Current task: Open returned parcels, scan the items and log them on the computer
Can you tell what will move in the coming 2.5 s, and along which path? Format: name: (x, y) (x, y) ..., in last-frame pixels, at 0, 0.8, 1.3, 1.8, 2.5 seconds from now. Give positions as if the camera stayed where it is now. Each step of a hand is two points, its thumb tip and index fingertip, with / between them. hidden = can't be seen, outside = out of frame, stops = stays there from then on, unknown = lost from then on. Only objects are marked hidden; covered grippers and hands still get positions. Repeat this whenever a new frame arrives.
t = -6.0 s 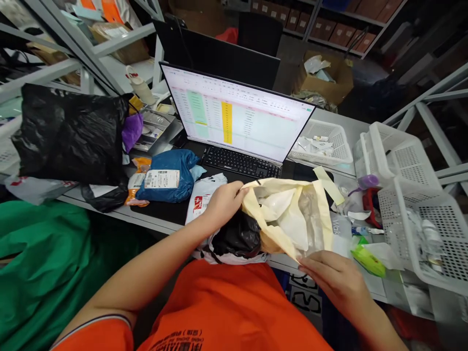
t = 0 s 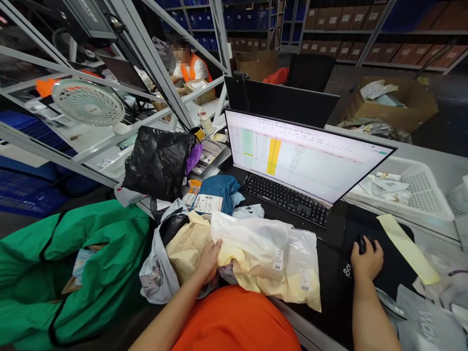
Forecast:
cream item in frosted plastic sleeve: (250, 248) (239, 249) (238, 249) (238, 249) (241, 254)
grey handheld barcode scanner: (390, 306) (390, 306) (375, 310) (328, 304) (349, 316)
left hand: (223, 238)/(228, 241) (216, 255)/(209, 263) (215, 257)/(204, 268) (214, 257)/(206, 266) (212, 258)/(210, 264)
right hand: (356, 243)/(365, 237) (389, 293)/(435, 310) (359, 309)/(358, 306) (321, 328)/(322, 322) (342, 327)/(351, 331)

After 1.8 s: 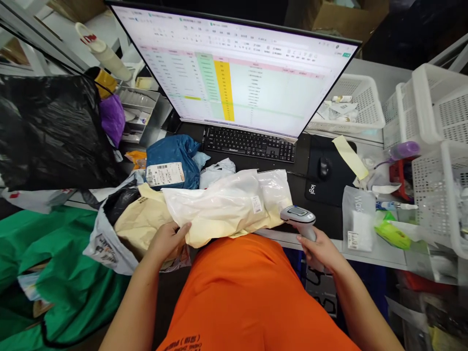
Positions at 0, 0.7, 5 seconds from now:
cream item in frosted plastic sleeve: (216, 208) (217, 212) (241, 236)
grey handheld barcode scanner: (301, 221) (316, 218) (341, 213)
left hand: (191, 223)/(187, 233) (190, 224)/(191, 230) (267, 282)/(270, 264)
right hand: (296, 236)/(296, 231) (310, 228)/(315, 227) (356, 287)/(346, 268)

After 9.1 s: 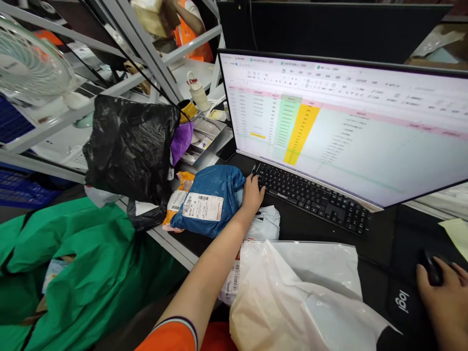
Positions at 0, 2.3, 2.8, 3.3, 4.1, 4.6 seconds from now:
black computer mouse: (431, 268) hidden hidden (439, 269) (442, 269) (444, 272)

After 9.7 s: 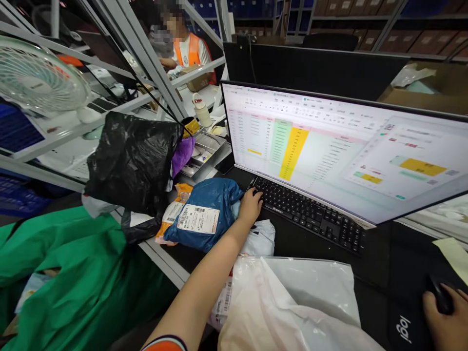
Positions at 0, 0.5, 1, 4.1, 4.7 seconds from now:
left hand: (260, 201)/(263, 193) (260, 201)/(263, 194) (264, 208)/(265, 196) (265, 211)/(269, 201) (264, 216)/(270, 201)

